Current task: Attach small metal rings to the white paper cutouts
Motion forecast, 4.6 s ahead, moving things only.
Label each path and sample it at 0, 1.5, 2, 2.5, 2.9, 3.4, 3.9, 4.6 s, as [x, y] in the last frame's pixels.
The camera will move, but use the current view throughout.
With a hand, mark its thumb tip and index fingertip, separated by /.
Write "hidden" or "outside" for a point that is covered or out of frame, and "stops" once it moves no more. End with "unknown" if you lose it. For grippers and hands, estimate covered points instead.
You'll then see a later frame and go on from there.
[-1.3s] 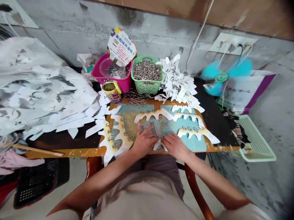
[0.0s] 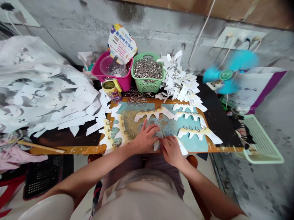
white paper cutout with rings: [158, 143] [157, 145] [157, 145] [157, 144] [155, 139] [157, 139] [153, 131] [158, 141]
left hand: [157, 140]/[157, 140] [154, 143]/[157, 141] [154, 150]/[159, 142] [155, 153]/[158, 145] [149, 152]/[151, 143] [160, 142]/[151, 146] [154, 133]/[154, 137] [156, 135]/[153, 135]
right hand: [162, 145]/[158, 140] [160, 146]/[154, 140] [161, 148]/[156, 141] [159, 137]/[156, 134] [156, 137]/[158, 133] [160, 135]/[160, 123] [160, 136]/[163, 139] [162, 134]/[164, 134]

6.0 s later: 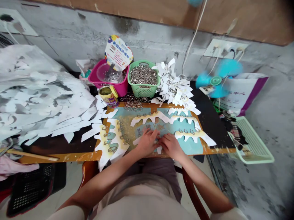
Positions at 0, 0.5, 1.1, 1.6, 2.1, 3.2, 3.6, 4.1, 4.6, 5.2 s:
left hand: [158, 143]/[161, 136] [159, 144]/[160, 146] [158, 144]/[159, 146] [158, 144]/[158, 146] [156, 145]/[159, 145] [159, 142]/[161, 143] [158, 141]/[160, 143] [158, 141]/[158, 142] [154, 144]/[158, 143] [154, 142]/[157, 144]
right hand: [161, 143]/[160, 145] [167, 145]/[159, 143] [166, 142]/[162, 142] [162, 143]/[160, 144] [164, 144]/[162, 145] [167, 148]/[162, 139] [167, 149]/[161, 142] [165, 150]/[158, 146] stops

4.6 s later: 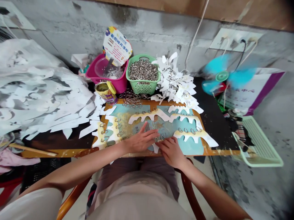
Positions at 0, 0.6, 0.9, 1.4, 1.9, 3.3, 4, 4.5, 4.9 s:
white paper cutout with rings: [156, 146] [156, 146] [156, 146] [158, 144] [158, 143] [150, 144] [149, 149] [148, 150] [152, 147]
left hand: [151, 143]/[156, 142] [151, 141]/[154, 143] [149, 146]/[156, 143] [151, 152]/[154, 146] [144, 153]/[142, 145] [153, 148]/[143, 154] [148, 144]/[140, 153] [145, 142]/[142, 152] [151, 148]/[144, 154]
right hand: [163, 150]/[155, 144] [162, 150]/[158, 144] [161, 151]/[158, 148] [164, 136]/[161, 132] [160, 140]/[162, 137] [154, 141]/[159, 134] [153, 142]/[159, 152] [150, 150]/[154, 154] [157, 149]/[155, 149]

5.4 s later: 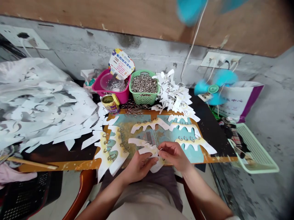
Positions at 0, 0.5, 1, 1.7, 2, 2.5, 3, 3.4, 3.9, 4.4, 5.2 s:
small metal ring: [158, 150] [158, 148] [158, 148] [163, 148] [164, 148] [167, 149] [168, 149] [177, 150] [168, 139] [161, 144] [160, 147]
left hand: [156, 159]/[147, 166] [158, 155]/[148, 166] [155, 147]/[148, 158] [161, 155]/[160, 154] [162, 154]/[159, 153] [162, 154]/[158, 151] [159, 155]/[155, 151] [157, 153]/[151, 150] [160, 160]/[158, 151] [159, 161]/[159, 153] [148, 165]/[151, 156]
right hand: [159, 153]/[159, 153] [159, 153]/[164, 156] [162, 147]/[159, 145] [165, 148]/[164, 147] [166, 150]/[164, 149] [170, 149]/[170, 145] [170, 151]/[168, 148] [178, 152]/[179, 147] [170, 139]/[170, 136] [164, 144]/[162, 142] [165, 147]/[162, 146]

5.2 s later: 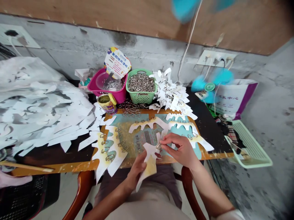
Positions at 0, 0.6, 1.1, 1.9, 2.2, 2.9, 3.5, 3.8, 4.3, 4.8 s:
white paper cutout with rings: [151, 153] [152, 151] [152, 149] [151, 147] [152, 148] [152, 148] [152, 147] [150, 154] [151, 150] [151, 149]
left hand: [147, 164]/[149, 155] [152, 159]/[152, 149] [150, 159]/[150, 151] [154, 155]/[149, 151] [155, 155]/[151, 149] [154, 154]/[149, 146] [156, 154]/[148, 140] [155, 162]/[147, 149] [155, 156]/[145, 144] unknown
right hand: [163, 146]/[160, 145] [162, 148]/[161, 146] [162, 144]/[162, 143] [181, 143]/[185, 140] [162, 150]/[163, 150] [161, 150]/[158, 149] [159, 150]/[159, 151] [160, 152]/[158, 154] [159, 150]/[157, 150] [161, 151]/[158, 154]

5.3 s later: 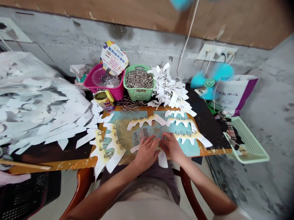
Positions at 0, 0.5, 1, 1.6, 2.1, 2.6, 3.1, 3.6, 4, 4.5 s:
white paper cutout with rings: [154, 148] [158, 150] [159, 150] [160, 150] [161, 150] [153, 144] [153, 142] [155, 145] stops
left hand: [157, 150]/[161, 141] [160, 146]/[162, 146] [159, 147]/[159, 150] [159, 150]/[162, 148] [158, 152]/[164, 148] [137, 141]/[144, 141] [138, 134]/[137, 129] [162, 144]/[162, 145] [161, 144]/[159, 146] [158, 142]/[162, 140]
right hand: [162, 143]/[160, 145] [165, 150]/[161, 149] [163, 147]/[160, 148] [170, 149]/[164, 147] [168, 153]/[163, 142] [167, 152]/[163, 144] [167, 153]/[164, 146] [168, 153]/[164, 145] [167, 152]/[164, 145] [166, 155]/[159, 148]

